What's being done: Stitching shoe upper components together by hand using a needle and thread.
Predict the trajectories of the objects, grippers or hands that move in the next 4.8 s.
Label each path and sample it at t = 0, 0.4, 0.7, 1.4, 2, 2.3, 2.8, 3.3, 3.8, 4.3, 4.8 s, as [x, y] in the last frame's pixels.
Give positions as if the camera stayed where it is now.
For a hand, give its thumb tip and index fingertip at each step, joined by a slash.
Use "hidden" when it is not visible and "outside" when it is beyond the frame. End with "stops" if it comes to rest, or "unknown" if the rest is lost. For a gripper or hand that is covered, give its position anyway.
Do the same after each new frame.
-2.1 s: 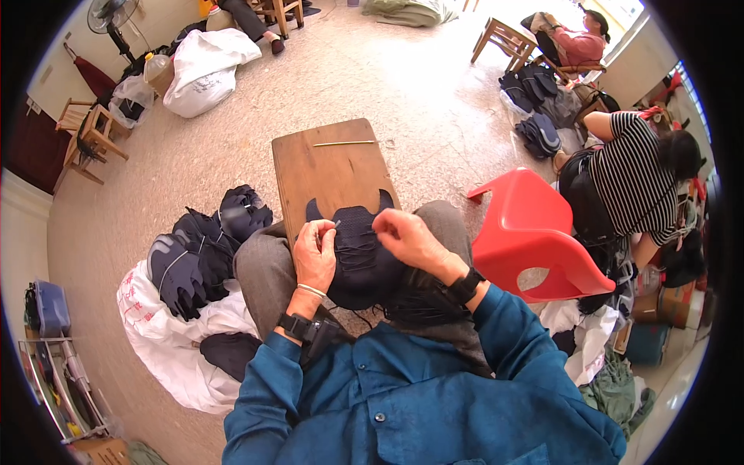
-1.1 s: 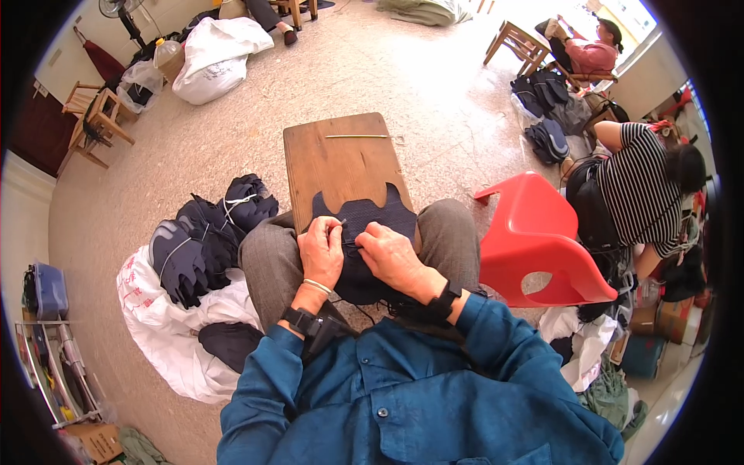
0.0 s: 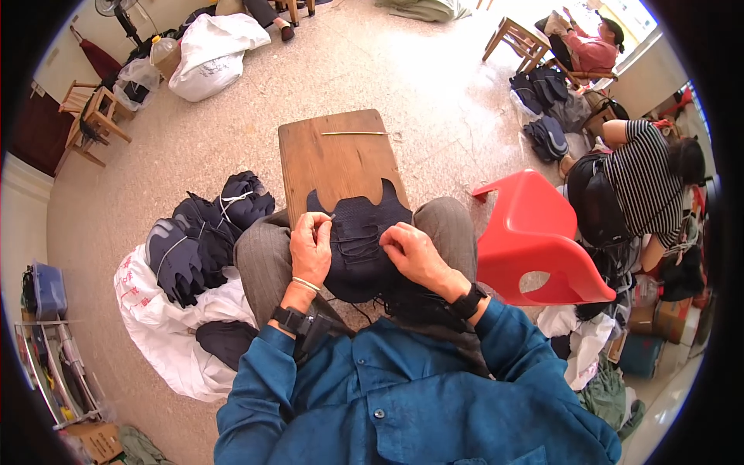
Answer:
metal needle with dark cord: [331, 215] [322, 211] [332, 217] [333, 218] [345, 223] [345, 223] [345, 221] [343, 222] [320, 212] [334, 219] [338, 218]
right hand: [389, 244]/[388, 241] [385, 248]/[383, 244] [378, 253]/[376, 246] [388, 249]/[388, 245] [355, 263]/[356, 261] [371, 259]/[373, 256] [357, 255]/[362, 251] [353, 243]/[356, 242] [378, 244]/[375, 242] [368, 242]/[369, 239] [392, 226]/[388, 219]

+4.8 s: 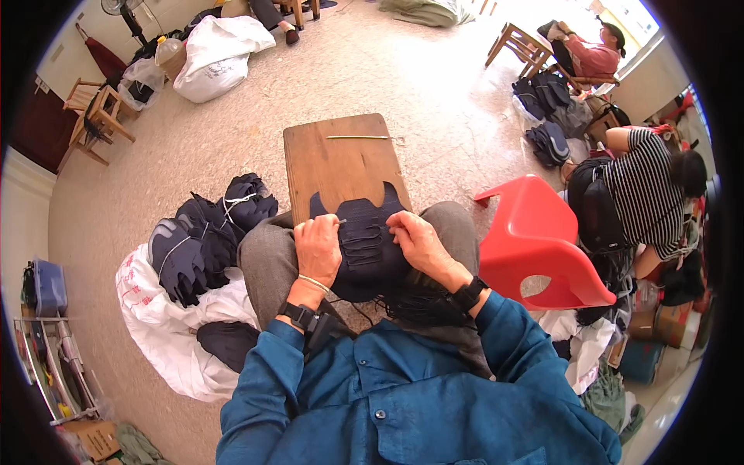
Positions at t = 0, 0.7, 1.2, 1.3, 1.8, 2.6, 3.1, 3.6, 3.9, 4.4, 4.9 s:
metal needle with dark cord: [342, 221] [328, 216] [320, 217] [321, 218] [306, 213] [339, 222] [330, 230] [348, 225] [333, 240] stops
left hand: [336, 223]/[336, 221] [327, 218]/[323, 218] [317, 221]/[315, 220] [316, 221]/[315, 222] [297, 211]/[300, 211] [313, 227]/[313, 219] [315, 233]/[316, 223] [318, 237]/[320, 234] [327, 236]/[330, 235] [330, 243]/[327, 241] [322, 247]/[322, 245]
right hand: [396, 229]/[391, 222] [382, 248]/[387, 228] [384, 231]/[385, 221] [372, 235]/[372, 226] [329, 261]/[327, 250] [338, 238]/[334, 244] [341, 242]/[334, 245] [354, 232]/[345, 236] [337, 248]/[336, 242] [372, 242]/[367, 237] [360, 244]/[352, 239]

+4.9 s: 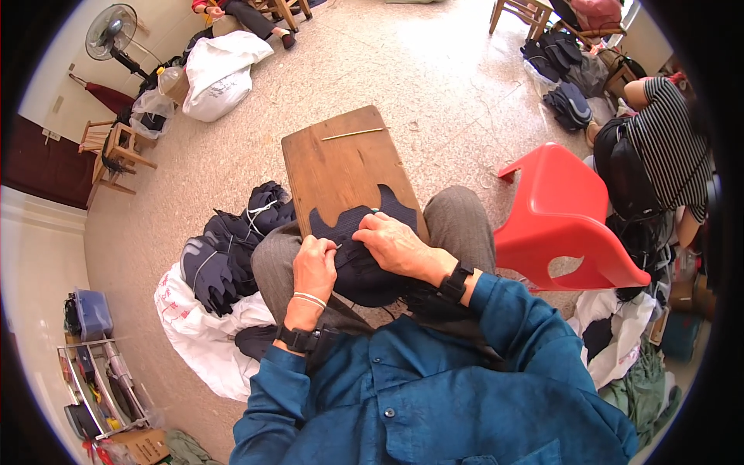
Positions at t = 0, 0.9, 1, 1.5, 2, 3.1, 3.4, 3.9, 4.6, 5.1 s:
metal needle with dark cord: [339, 245] [339, 243] [341, 243] [351, 239] [352, 239] [356, 239] [353, 239] [386, 217] [369, 229] [366, 231]
left hand: [331, 249]/[332, 248] [327, 247]/[326, 243] [332, 247]/[328, 246] [342, 242]/[339, 242] [342, 244]/[339, 243] [347, 241]/[344, 240] [344, 241]/[343, 241] [342, 239]/[343, 240] [367, 235]/[369, 232] [359, 233]/[356, 233]
right hand: [367, 242]/[358, 238] [373, 242]/[361, 234] [373, 241]/[361, 234] [370, 243]/[359, 233] [366, 236]/[368, 234] [371, 236]/[369, 233] [366, 239]/[365, 234] [394, 225]/[395, 223] [373, 229]/[379, 225] [391, 226]/[387, 220]

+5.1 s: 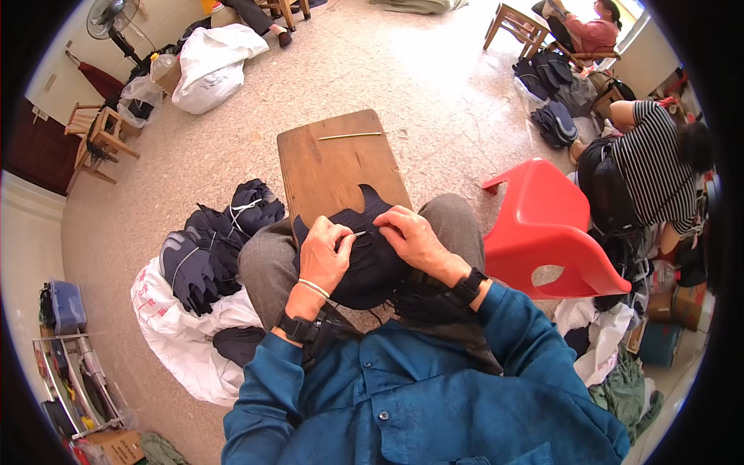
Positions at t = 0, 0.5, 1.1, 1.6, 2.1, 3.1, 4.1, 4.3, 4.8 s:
right hand: [384, 229]/[380, 223] [387, 237]/[380, 227] [387, 243]/[374, 227] [388, 245]/[374, 232] [388, 246]/[375, 234] [385, 245]/[375, 230] [382, 234]/[381, 228] [381, 234]/[382, 229] [387, 231]/[390, 228]

